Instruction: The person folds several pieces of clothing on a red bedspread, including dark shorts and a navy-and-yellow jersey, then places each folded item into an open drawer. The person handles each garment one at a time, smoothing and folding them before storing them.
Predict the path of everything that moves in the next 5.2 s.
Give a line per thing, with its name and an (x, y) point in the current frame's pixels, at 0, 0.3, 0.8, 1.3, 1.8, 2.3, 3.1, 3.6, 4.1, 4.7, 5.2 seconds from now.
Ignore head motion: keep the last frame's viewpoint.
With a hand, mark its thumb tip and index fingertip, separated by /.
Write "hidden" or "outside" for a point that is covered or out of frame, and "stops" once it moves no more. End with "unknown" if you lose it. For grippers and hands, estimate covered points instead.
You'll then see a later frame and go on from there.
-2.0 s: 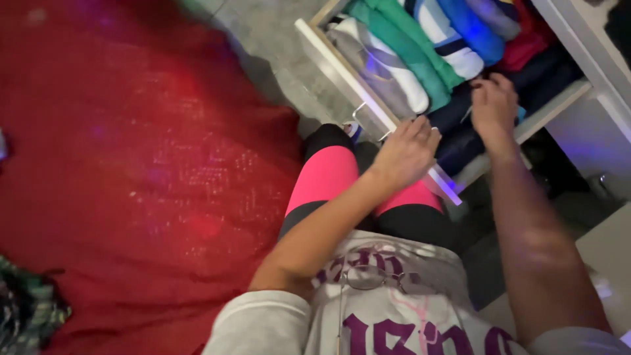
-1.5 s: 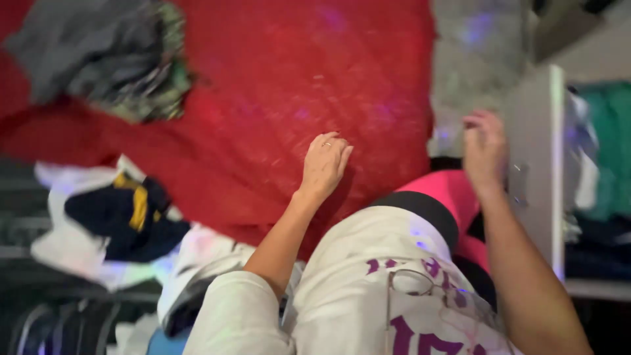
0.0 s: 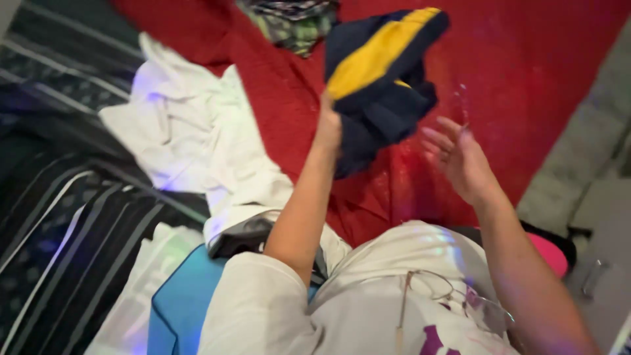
navy shorts with yellow stripes: (381, 87) (470, 133) (450, 150) (483, 158) (536, 152) (550, 105) (600, 17) outside (441, 74) (439, 80) (445, 76)
left hand: (356, 104)/(342, 84) (430, 174)/(442, 121) (456, 151)/(443, 114) (462, 158)/(459, 148) (415, 119)/(423, 108) (432, 21)/(431, 32) outside outside (301, 121)/(311, 115) (326, 109)/(303, 92) (354, 38)/(336, 21)
right hand: (464, 130)/(441, 121) (518, 107)/(482, 104) (463, 137)/(467, 133) (541, 138)/(535, 128) outside outside outside outside (459, 194)/(446, 178) (371, 170)/(376, 130) (343, 137)/(348, 127)

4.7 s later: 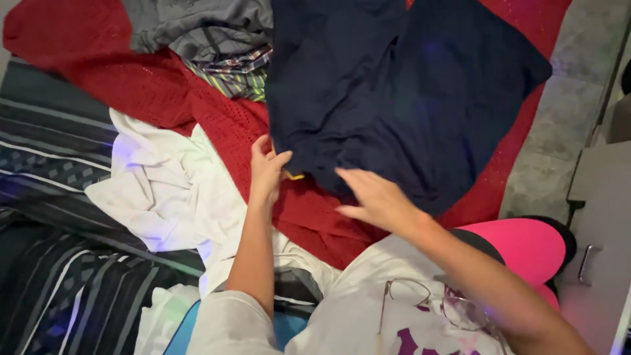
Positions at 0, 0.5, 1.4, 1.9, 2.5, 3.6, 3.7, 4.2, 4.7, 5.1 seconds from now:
navy shorts with yellow stripes: (394, 104) (398, 102) (451, 108) (443, 121) (441, 121) (444, 124) (443, 124) (429, 138) (429, 146) (467, 107)
left hand: (292, 152)/(268, 138) (307, 78)/(287, 63) (591, 35)/(589, 29) (490, 88)/(506, 67) (353, 170)/(343, 168) (410, 189)/(405, 187) (410, 194)/(401, 187) (374, 217)/(371, 203) (306, 175)/(316, 165) (317, 67)/(324, 60)
right hand: (341, 209)/(339, 169) (308, 182)/(311, 172) (414, 213)/(416, 208) (415, 219)/(416, 208) (463, 186)/(474, 188) (422, 195)/(419, 187) (423, 192)/(418, 187) (496, 127)/(481, 125) (548, 136)/(537, 128) outside

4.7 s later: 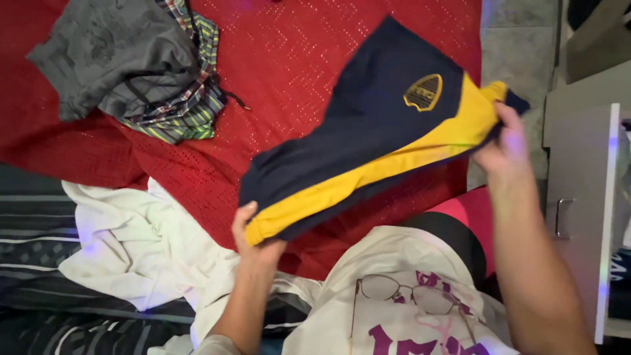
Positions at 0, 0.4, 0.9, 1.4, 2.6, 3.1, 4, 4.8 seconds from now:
navy shorts with yellow stripes: (380, 138) (404, 92) (391, 42) (368, 101) (356, 127) (354, 128) (355, 118) (346, 125)
left hand: (257, 203)/(267, 188) (232, 97)/(239, 86) (215, 66)/(211, 67) (257, 142)/(246, 128) (346, 62)/(344, 54) (363, 43)/(363, 37) (365, 32)/(352, 11) (296, 161)/(269, 138)
right hand: (490, 102)/(480, 96) (570, 49)/(567, 39) (568, 40)/(563, 16) (460, 149)/(463, 141) (461, 76)/(458, 75) (444, 64)/(445, 55) (446, 70)/(458, 49) (411, 189)/(409, 173)

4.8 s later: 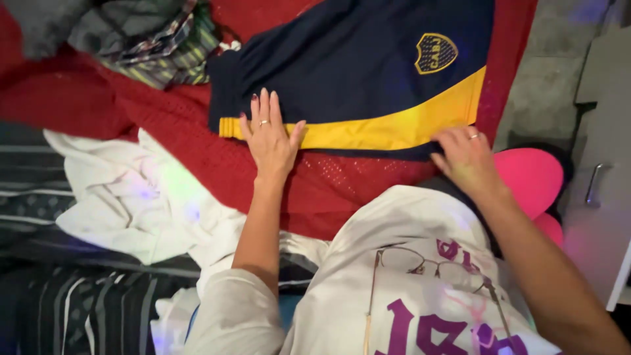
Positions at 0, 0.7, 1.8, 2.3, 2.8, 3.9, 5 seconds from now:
navy shorts with yellow stripes: (365, 79) (365, 81) (366, 81) (369, 77) (370, 71) (372, 70) (352, 86)
left hand: (307, 121)/(276, 93) (297, 117)/(271, 90) (286, 86)/(275, 70) (293, 60)/(279, 46) (321, 30)/(320, 16) outside (370, 97)/(376, 100)
right hand: (433, 155)/(435, 138) (443, 155)/(442, 158) (433, 164)/(435, 153) (438, 149)/(438, 135) (495, 54)/(490, 47) outside (468, 98)/(465, 95)

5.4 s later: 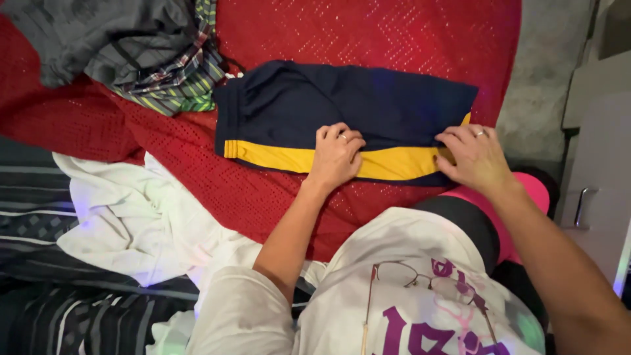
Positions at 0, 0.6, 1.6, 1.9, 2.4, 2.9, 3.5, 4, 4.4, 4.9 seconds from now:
navy shorts with yellow stripes: (347, 121) (345, 128) (346, 128) (344, 125) (344, 125) (344, 125) (353, 124) (357, 122) (358, 126) (370, 132)
left hand: (358, 150)/(362, 146) (391, 141)/(381, 104) (299, 84)/(274, 63) (364, 94)/(357, 62) (418, 136)/(420, 101) (421, 141)/(417, 108) (242, 117)/(215, 108) (243, 116)/(218, 96) (245, 117)/(233, 79) (281, 127)/(282, 112)
right hand: (437, 155)/(441, 138) (401, 152)/(408, 119) (439, 150)/(422, 134) (428, 162)/(427, 134) (445, 148)/(442, 141) (451, 139)/(484, 124) (362, 174)/(365, 138) (362, 176)/(364, 140) (362, 176)/(365, 139) (354, 171)/(356, 138)

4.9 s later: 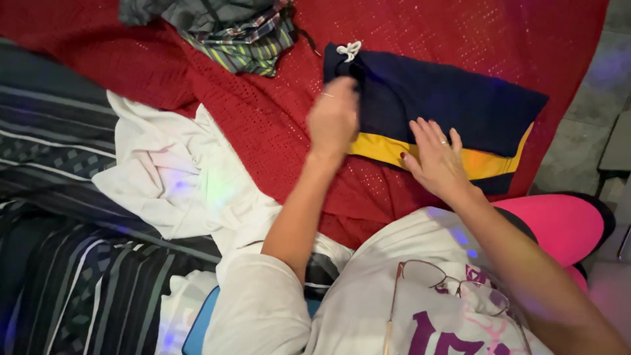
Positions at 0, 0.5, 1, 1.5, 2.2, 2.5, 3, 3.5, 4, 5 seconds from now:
navy shorts with yellow stripes: (432, 118) (435, 119) (434, 119) (434, 118) (458, 119) (458, 121) (453, 121) (464, 121) (480, 125) (482, 126)
left hand: (346, 96)/(350, 81) (366, 93)/(363, 62) (364, 76)/(365, 51) (347, 102)/(329, 93) (423, 127)/(408, 88) (408, 136)/(408, 106) (397, 148)/(382, 122) (418, 140)/(400, 107) (455, 162)/(450, 128) (449, 115)/(435, 99)
right hand: (405, 155)/(413, 123) (371, 163)/(366, 130) (347, 180)/(347, 136) (346, 179)/(348, 137) (430, 112)/(428, 105) (423, 117)/(419, 92) (403, 124)/(405, 91) (414, 116)/(428, 100) (467, 131)/(486, 114) (442, 146)/(471, 122)

